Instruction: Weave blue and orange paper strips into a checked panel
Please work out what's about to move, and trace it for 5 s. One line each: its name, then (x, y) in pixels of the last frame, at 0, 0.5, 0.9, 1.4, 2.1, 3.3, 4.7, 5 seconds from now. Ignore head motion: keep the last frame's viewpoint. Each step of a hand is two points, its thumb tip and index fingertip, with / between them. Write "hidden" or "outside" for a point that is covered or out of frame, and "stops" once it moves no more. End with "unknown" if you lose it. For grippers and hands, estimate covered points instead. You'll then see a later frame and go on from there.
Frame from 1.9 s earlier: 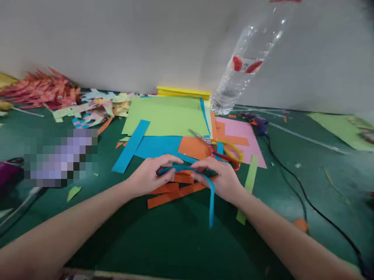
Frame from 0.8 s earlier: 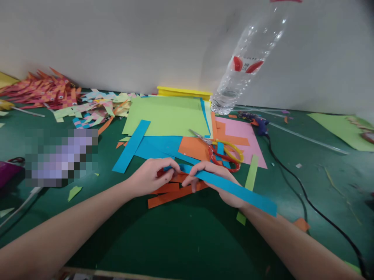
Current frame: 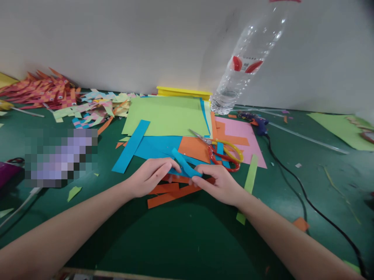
blue paper strip: (187, 167) (185, 171) (182, 174) (182, 169) (177, 174) (178, 170) (183, 176) (183, 176)
left hand: (173, 163)/(180, 175) (176, 170)/(179, 167) (174, 167)/(177, 163) (172, 164)/(177, 150) (172, 165)/(177, 157) (179, 175)/(180, 167) (179, 173)/(173, 175) (179, 173)/(174, 175)
right hand: (192, 179)/(194, 186) (192, 178)/(190, 185) (191, 185)/(191, 192) (195, 179)/(190, 187) (193, 178)/(193, 180) (193, 175)/(197, 174) (189, 182)/(186, 173) (188, 183)/(187, 175)

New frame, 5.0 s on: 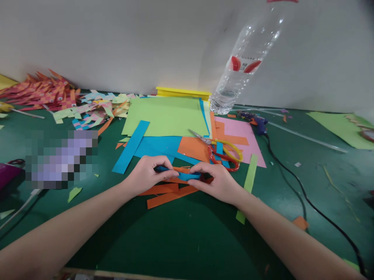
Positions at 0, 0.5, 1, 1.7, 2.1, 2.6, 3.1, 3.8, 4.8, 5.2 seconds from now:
blue paper strip: (183, 176) (183, 175) (183, 174) (183, 168) (182, 166) (183, 166) (183, 165) (184, 163) (185, 171) (183, 170)
left hand: (179, 173)/(174, 176) (179, 172)/(172, 176) (179, 172)/(171, 176) (175, 166)/(173, 168) (176, 165)/(174, 165) (175, 164)/(174, 166) (173, 163)/(173, 168) (173, 161)/(172, 165) (177, 168)/(174, 171) (172, 163)/(174, 162)
right hand: (188, 183)/(187, 175) (189, 180)/(188, 175) (189, 179)/(188, 175) (191, 173)/(191, 173) (192, 170)/(191, 170) (193, 168)/(192, 169) (193, 169)/(191, 170) (196, 164)/(194, 165) (197, 163)/(195, 165) (202, 158)/(200, 163)

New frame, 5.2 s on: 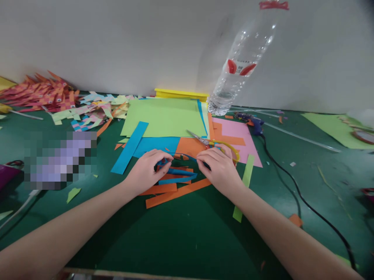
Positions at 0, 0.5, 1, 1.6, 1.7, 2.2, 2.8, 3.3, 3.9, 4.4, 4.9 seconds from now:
blue paper strip: (181, 170) (180, 159) (177, 157) (180, 159) (180, 159) (182, 173) (184, 166) (179, 158) (183, 167) stops
left hand: (170, 163)/(172, 162) (168, 161)/(172, 155) (173, 168)/(178, 148) (179, 182)/(183, 153) (179, 182)/(183, 153) (176, 170)/(181, 162) (173, 166)/(178, 165) (168, 161)/(172, 166) (175, 169)/(179, 169) (176, 173)/(178, 159) (175, 168)/(176, 159)
right hand: (201, 158)/(198, 163) (196, 161)/(197, 164) (193, 173)/(187, 175) (191, 177)/(186, 179) (190, 178)/(186, 181) (193, 172)/(190, 173) (193, 171)/(193, 174) (193, 172)/(190, 173) (193, 169)/(192, 171) (195, 166)/(194, 168) (192, 168)/(194, 166)

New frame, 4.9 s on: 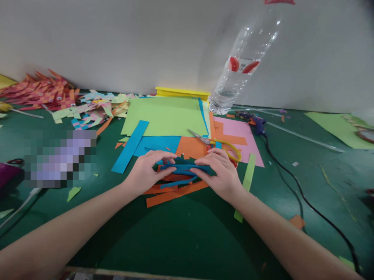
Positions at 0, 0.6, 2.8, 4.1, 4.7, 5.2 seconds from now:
left hand: (176, 167)/(176, 158) (174, 164)/(177, 158) (193, 178)/(210, 168) (175, 158)/(174, 151) (174, 158)/(174, 153) (172, 158)/(173, 154)
right hand: (192, 168)/(195, 165) (194, 165)/(193, 167) (198, 160)/(197, 163) stops

